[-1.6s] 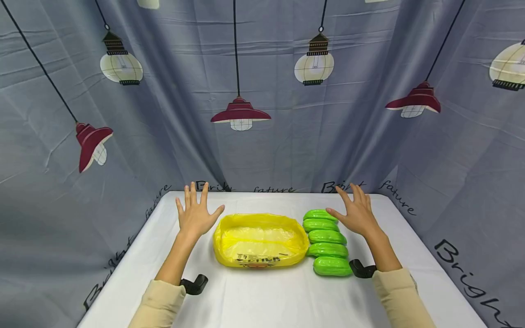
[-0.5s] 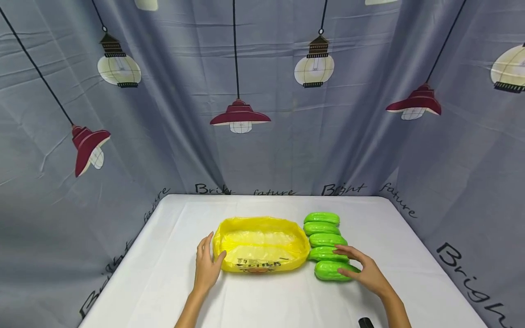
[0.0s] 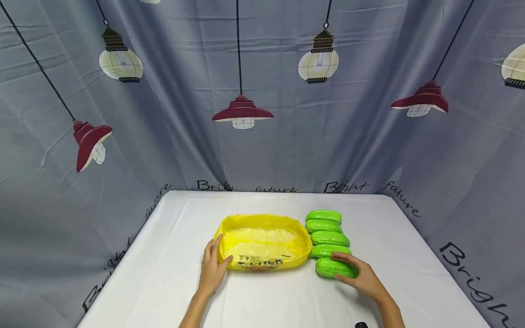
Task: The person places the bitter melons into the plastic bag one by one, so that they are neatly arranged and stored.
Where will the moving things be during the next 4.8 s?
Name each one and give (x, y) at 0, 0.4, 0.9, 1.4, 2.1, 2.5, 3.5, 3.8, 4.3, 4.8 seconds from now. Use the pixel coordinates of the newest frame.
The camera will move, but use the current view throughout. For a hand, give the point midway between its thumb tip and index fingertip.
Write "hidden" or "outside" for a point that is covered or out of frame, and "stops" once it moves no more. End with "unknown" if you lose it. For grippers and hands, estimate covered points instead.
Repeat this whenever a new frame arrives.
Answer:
green bitter melon: (337, 268) (336, 268) (336, 269) (334, 273) (335, 278) (334, 279) (319, 256) (305, 239) (271, 224) (245, 232)
right hand: (338, 266) (338, 269) (338, 272) (338, 274) (337, 276) (335, 277) (325, 255) (312, 241) (275, 225) (248, 230)

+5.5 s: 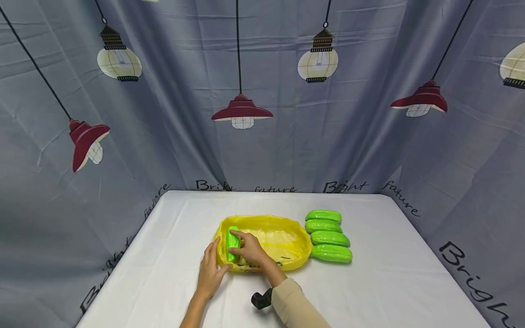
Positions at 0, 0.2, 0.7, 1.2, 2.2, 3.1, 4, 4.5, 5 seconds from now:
right hand: (233, 240) (230, 242) (228, 242) (236, 239) (321, 227) (333, 247) (334, 257) stops

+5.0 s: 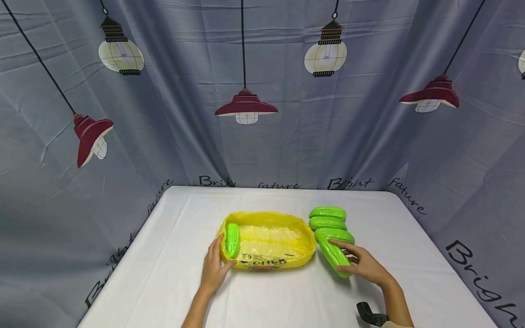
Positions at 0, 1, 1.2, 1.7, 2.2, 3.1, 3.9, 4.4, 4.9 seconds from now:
green bitter melon: (335, 255) (299, 224) (290, 223) (272, 224) (257, 232) (247, 242) stops
right hand: (338, 255) (305, 227) (296, 226) (277, 227) (260, 233) (249, 241) (248, 241) (253, 237) (274, 224)

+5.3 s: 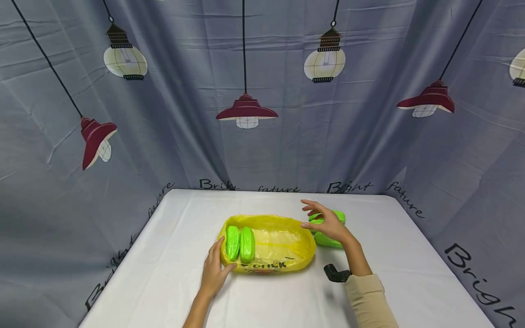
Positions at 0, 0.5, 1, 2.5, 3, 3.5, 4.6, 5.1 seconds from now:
green bitter melon: (331, 241) (331, 241) (331, 241) (335, 249) (334, 251) (332, 247) (301, 226) (274, 226)
right hand: (307, 214) (330, 223) (332, 230) (335, 246) (334, 247) (334, 240) (306, 227) (279, 228)

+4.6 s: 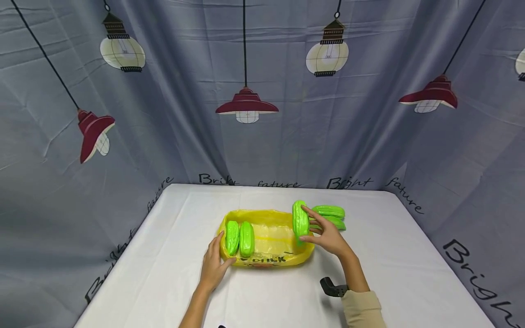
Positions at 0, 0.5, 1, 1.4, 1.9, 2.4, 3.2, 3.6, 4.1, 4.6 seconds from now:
green bitter melon: (301, 222) (274, 222) (263, 236) stops
right hand: (307, 223) (279, 223) (266, 235) (264, 238) (262, 239) (264, 239) (281, 231) (300, 217) (326, 209) (332, 218)

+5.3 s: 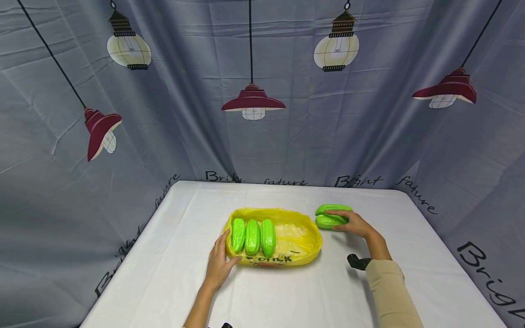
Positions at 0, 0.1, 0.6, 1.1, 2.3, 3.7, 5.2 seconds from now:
green bitter melon: (332, 222) (332, 222) (333, 225) (332, 229) (333, 234) (285, 233) (282, 238)
right hand: (334, 221) (334, 222) (336, 225) (335, 227) (338, 233) (287, 229) (283, 234)

